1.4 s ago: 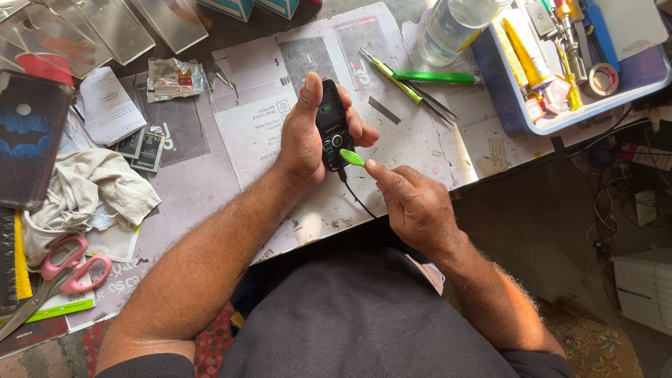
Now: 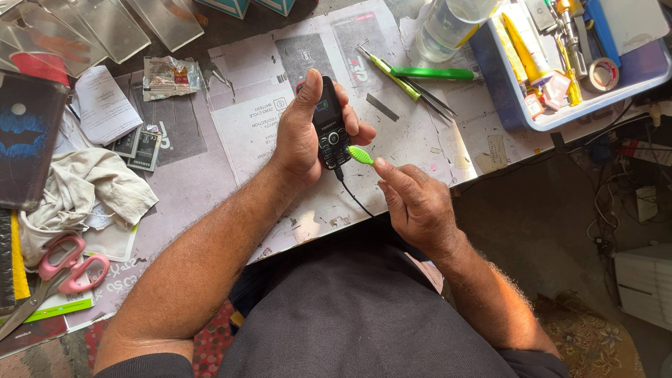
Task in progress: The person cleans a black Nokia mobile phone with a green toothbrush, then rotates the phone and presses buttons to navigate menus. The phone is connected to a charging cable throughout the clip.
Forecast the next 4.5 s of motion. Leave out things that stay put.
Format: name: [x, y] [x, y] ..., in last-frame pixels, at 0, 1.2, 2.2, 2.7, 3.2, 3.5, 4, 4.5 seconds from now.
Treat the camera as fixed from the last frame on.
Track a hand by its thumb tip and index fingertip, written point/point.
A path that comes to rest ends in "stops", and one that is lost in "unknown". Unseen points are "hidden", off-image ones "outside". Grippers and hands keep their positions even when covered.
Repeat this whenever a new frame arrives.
black and red keypad phone: [330, 124] [331, 125] [330, 127] [327, 128] [324, 121] [325, 125] [329, 125] [310, 128]
green and purple toothbrush: [376, 165] [387, 163] [406, 164] [402, 166] [389, 164] [412, 162] [425, 133] [419, 112]
black charging cable: [353, 196] [353, 198] [351, 200] [349, 202] [348, 198] [345, 200] [350, 201] [365, 203]
left hand: [305, 75]/[341, 99] [317, 75]/[345, 100] [315, 73]/[344, 100] [312, 77]/[343, 103] [284, 76]/[341, 94] [280, 77]/[348, 97] [284, 73]/[352, 97] [260, 85]/[314, 91]
right hand: [379, 185]/[377, 159] [385, 182]/[389, 157] [397, 182]/[408, 160] [393, 183]/[403, 159] [388, 183]/[388, 155] [401, 169]/[408, 144] [422, 139]/[426, 124] [417, 108]/[420, 92]

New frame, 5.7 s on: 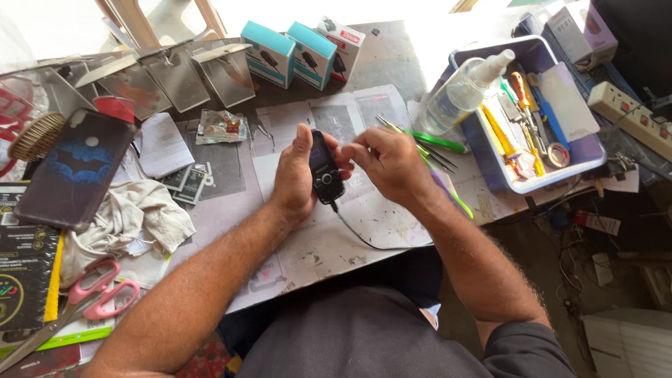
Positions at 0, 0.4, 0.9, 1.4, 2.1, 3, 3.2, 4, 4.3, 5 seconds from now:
black and red keypad phone: [323, 168] [331, 171] [347, 161] [343, 163] [350, 161] [356, 178] [357, 178] [346, 167] [347, 165] [342, 163]
black charging cable: [362, 239] [357, 237] [371, 229] [367, 232] [374, 229] [392, 205] [391, 207] [387, 213] [388, 211] [388, 216]
left hand: [298, 127]/[332, 144] [307, 134]/[344, 151] [337, 164]/[341, 150] [332, 162]/[337, 139] [336, 157]/[342, 140] [353, 176]/[352, 148] [353, 176]/[352, 147] [359, 189]/[340, 138] [361, 189]/[344, 143] [359, 188]/[348, 143]
right hand: [345, 150]/[353, 153] [339, 188]/[335, 181] [365, 170]/[345, 164] [351, 170]/[338, 168] [368, 163]/[344, 162] [375, 195]/[357, 166] [375, 194]/[357, 166] [361, 193]/[352, 153] [363, 189]/[352, 151] [353, 187]/[336, 162]

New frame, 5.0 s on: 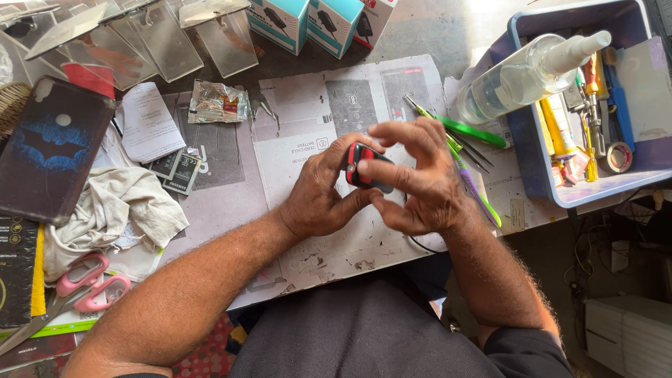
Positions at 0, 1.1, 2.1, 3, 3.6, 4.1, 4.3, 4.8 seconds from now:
black and red keypad phone: [366, 167] [358, 153] [365, 154] [368, 153] [370, 156] [371, 159] [372, 161] [377, 166]
black charging cable: [418, 243] [403, 233] [406, 229] [409, 229] stops
left hand: [385, 201]/[376, 142] [372, 172]/[351, 124] [356, 143]/[354, 109] [363, 152]/[355, 106] [364, 153]/[359, 107] [365, 155]/[362, 109] [367, 159]/[365, 110] [372, 166]/[373, 120]
right hand: [376, 194]/[360, 168] [365, 205]/[368, 149] [393, 194]/[390, 148] [396, 197]/[392, 154] [410, 192]/[395, 158] [409, 193]/[397, 162] [408, 194]/[398, 164] [402, 184]/[394, 156]

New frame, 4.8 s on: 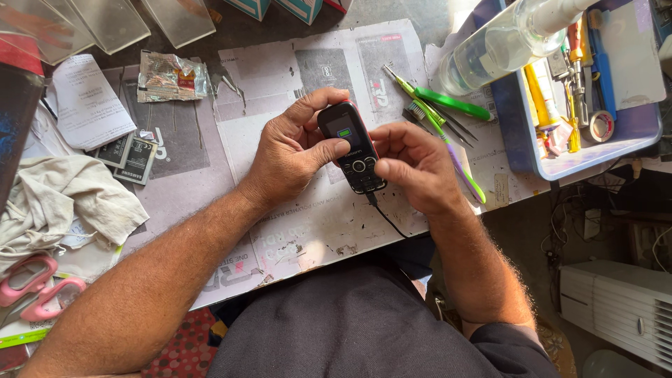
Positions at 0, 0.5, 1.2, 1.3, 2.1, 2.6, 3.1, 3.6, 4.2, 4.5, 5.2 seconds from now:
black charging cable: [387, 219] [411, 215] [403, 216] [403, 217] [404, 219] [395, 217] [394, 217] [394, 217] [393, 217] stops
left hand: [347, 148]/[346, 97] [340, 143]/[345, 112] [337, 139]/[346, 106] [337, 140]/[347, 106] [340, 142]/[349, 108] [358, 175]/[348, 92] [367, 192]/[346, 92] [366, 192]/[348, 94] [364, 188]/[347, 96] [366, 174]/[350, 98] [357, 166]/[347, 90]
right hand: [379, 167]/[370, 136] [384, 151]/[365, 132] [384, 157]/[368, 132] [385, 156]/[369, 131] [386, 158]/[371, 132] [384, 153]/[376, 120] stops

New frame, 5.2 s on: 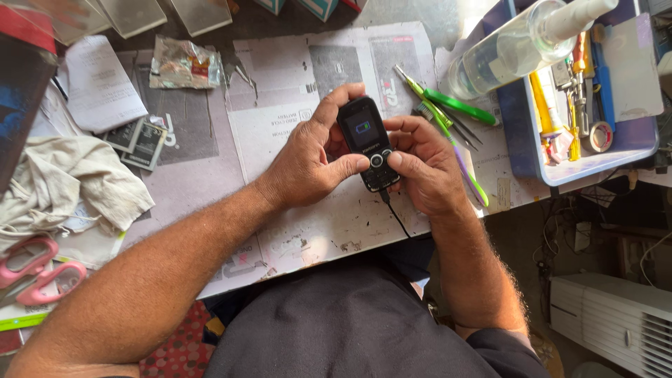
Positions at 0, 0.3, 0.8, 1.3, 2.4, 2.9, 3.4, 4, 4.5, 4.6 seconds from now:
black and red keypad phone: [369, 144] [369, 144] [368, 145] [374, 139] [380, 134] stops
left hand: [367, 165]/[360, 90] [369, 167]/[364, 91] [367, 166]/[365, 91] [369, 161]/[366, 84] [374, 151]/[374, 95] [376, 150]/[380, 92] [376, 153]/[380, 101] [374, 146]/[383, 100] [368, 148]/[379, 106] [370, 147]/[378, 109]
right hand: [396, 156]/[386, 125] [398, 155]/[384, 124] [390, 161]/[375, 137] [380, 168]/[373, 136] [398, 157]/[374, 129] [391, 157]/[373, 126] [394, 162]/[376, 130] [393, 159]/[377, 130] [400, 163]/[374, 130] [400, 161]/[374, 130]

